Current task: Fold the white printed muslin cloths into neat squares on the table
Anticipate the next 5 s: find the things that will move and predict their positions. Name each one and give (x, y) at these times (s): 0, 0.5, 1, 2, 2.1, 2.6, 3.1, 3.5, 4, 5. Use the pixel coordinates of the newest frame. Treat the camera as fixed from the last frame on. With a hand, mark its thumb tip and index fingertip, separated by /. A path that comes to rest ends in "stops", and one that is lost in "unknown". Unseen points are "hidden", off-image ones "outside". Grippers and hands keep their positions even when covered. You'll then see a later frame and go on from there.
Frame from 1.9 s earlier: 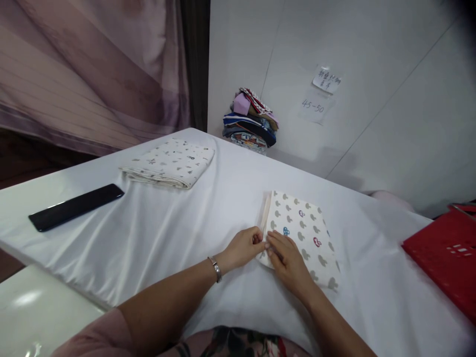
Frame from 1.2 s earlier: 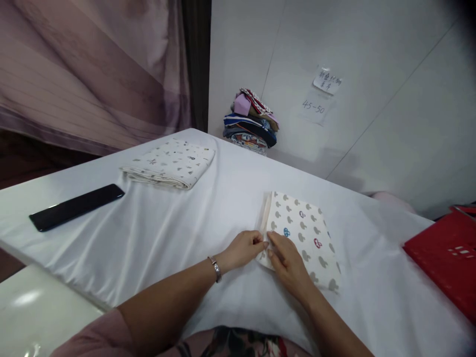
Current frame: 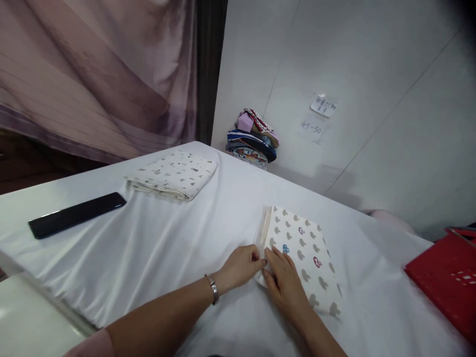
white mushroom-print muslin cloth: (300, 256) (293, 255) (292, 252) (293, 252) (293, 252) (297, 256) (303, 254) (302, 252) (303, 256) (286, 246)
left hand: (264, 261)/(258, 264) (264, 261)/(257, 265) (263, 260)/(257, 264) (263, 257)/(254, 263) (263, 258)/(255, 263) (266, 258)/(259, 261) (262, 257)/(261, 241) (263, 257)/(262, 246) (276, 250)/(271, 241) (248, 232)/(246, 223)
right hand: (269, 273)/(263, 251) (286, 247)/(283, 227) (266, 213)/(267, 206) (287, 218)/(289, 211) (287, 218)/(289, 211) (291, 220)/(293, 214) (316, 226)/(323, 234) (325, 240)/(330, 246) (329, 249)/(335, 253) (275, 289)/(272, 258)

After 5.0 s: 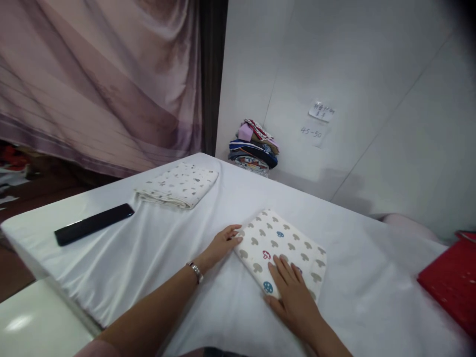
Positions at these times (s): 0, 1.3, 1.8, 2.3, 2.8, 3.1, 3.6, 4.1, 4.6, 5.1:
white mushroom-print muslin cloth: (280, 253) (282, 256) (280, 254) (280, 257) (274, 239) (272, 230) (271, 231) (271, 234) (269, 238) (269, 240)
left hand: (243, 238)/(243, 229) (268, 213)/(263, 217) (269, 210)/(264, 217) (261, 232)/(252, 226) (267, 205)/(265, 197) (290, 282)/(297, 255) (285, 273)/(304, 254) (262, 258)/(288, 249) (263, 273)/(289, 268) (248, 243)/(242, 229)
right hand: (269, 296)/(267, 264) (270, 298)/(268, 264) (285, 287)/(281, 261) (325, 255)/(328, 248) (314, 258)/(314, 250) (310, 258)/(312, 248) (317, 255)/(314, 248) (311, 256)/(301, 251) (304, 261)/(303, 251) (302, 261)/(305, 253)

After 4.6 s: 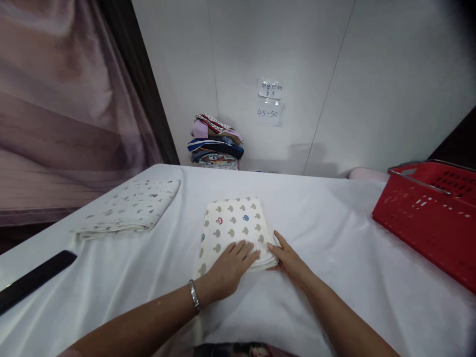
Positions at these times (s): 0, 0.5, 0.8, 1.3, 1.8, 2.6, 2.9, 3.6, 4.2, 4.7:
white mushroom-print muslin cloth: (236, 232) (238, 234) (240, 236) (237, 236) (235, 236) (236, 235) (236, 236) (234, 236) (240, 251) (253, 241)
left hand: (236, 268)/(259, 253) (214, 245)/(209, 232) (214, 243)/(206, 229) (234, 256)/(234, 236) (262, 271)/(270, 243) (258, 268)/(270, 241) (268, 265)/(275, 245) (260, 261)/(271, 242) (256, 232)/(263, 224) (231, 202)/(236, 189)
right hand: (270, 243)/(274, 231) (270, 242)/(277, 232) (271, 244)/(279, 230) (268, 253)/(275, 234) (268, 245)/(275, 230) (277, 235)/(277, 229) (276, 237)/(277, 230) (277, 237)/(275, 226) (278, 244)/(292, 215) (309, 231)/(303, 218)

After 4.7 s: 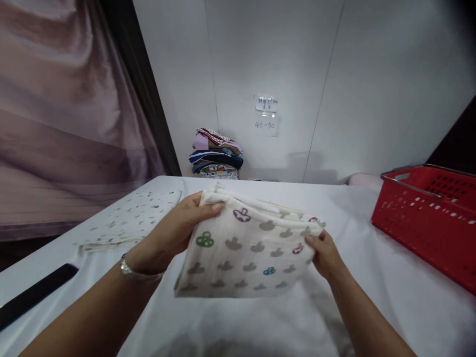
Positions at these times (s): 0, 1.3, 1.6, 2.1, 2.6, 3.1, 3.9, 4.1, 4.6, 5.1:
white mushroom-print muslin cloth: (249, 248) (265, 268) (265, 268) (266, 267) (266, 266) (265, 266) (266, 266) (266, 267) (265, 264) (274, 258)
left hand: (226, 210)/(232, 198) (248, 228)/(252, 227) (252, 226)/(250, 228) (250, 222)/(249, 227) (268, 246)/(270, 233) (264, 244)/(268, 228) (248, 228)/(248, 226) (248, 229)/(248, 227) (248, 229)/(247, 228) (240, 236)/(238, 245)
right hand: (305, 238)/(300, 225) (283, 228)/(278, 224) (279, 228)/(279, 231) (278, 222)/(279, 228) (278, 223)/(279, 228) (264, 240)/(263, 226) (274, 233)/(274, 225) (275, 233)/(274, 224) (298, 266)/(309, 247) (302, 227)/(296, 217)

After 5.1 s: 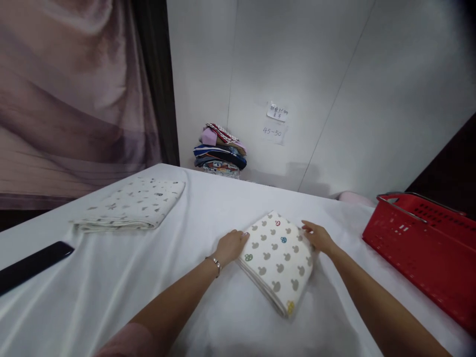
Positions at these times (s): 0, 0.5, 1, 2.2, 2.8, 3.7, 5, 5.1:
left hand: (249, 234)/(244, 243) (246, 234)/(244, 243) (245, 236)/(243, 245) (246, 235)/(244, 244) (246, 235)/(244, 244) (248, 241)/(245, 253) (249, 233)/(249, 238) (255, 229)/(253, 235)
right hand: (306, 233)/(299, 223) (266, 265)/(261, 250) (280, 222)/(276, 217) (271, 213)/(271, 215) (266, 216)/(267, 211) unknown

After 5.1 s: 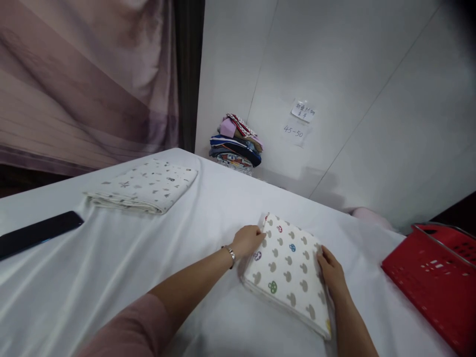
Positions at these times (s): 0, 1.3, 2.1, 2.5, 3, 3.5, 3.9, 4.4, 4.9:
white mushroom-print muslin cloth: (286, 269) (284, 267) (284, 267) (284, 267) (284, 268) (286, 267) (300, 266) stops
left hand: (264, 234)/(261, 240) (268, 226)/(264, 227) (272, 218)/(267, 218) (269, 218)/(266, 217) (281, 229)/(277, 218) (268, 235)/(265, 226) (275, 253)/(272, 247) (276, 265)/(273, 250) (273, 266)/(274, 255)
right hand: (318, 251)/(320, 245) (312, 252)/(316, 244) (313, 253)/(317, 244) (313, 252)/(316, 244) (312, 253)/(316, 243) (311, 253)/(316, 243) (317, 247)/(321, 234) (276, 241)/(277, 228) (271, 249)/(269, 236)

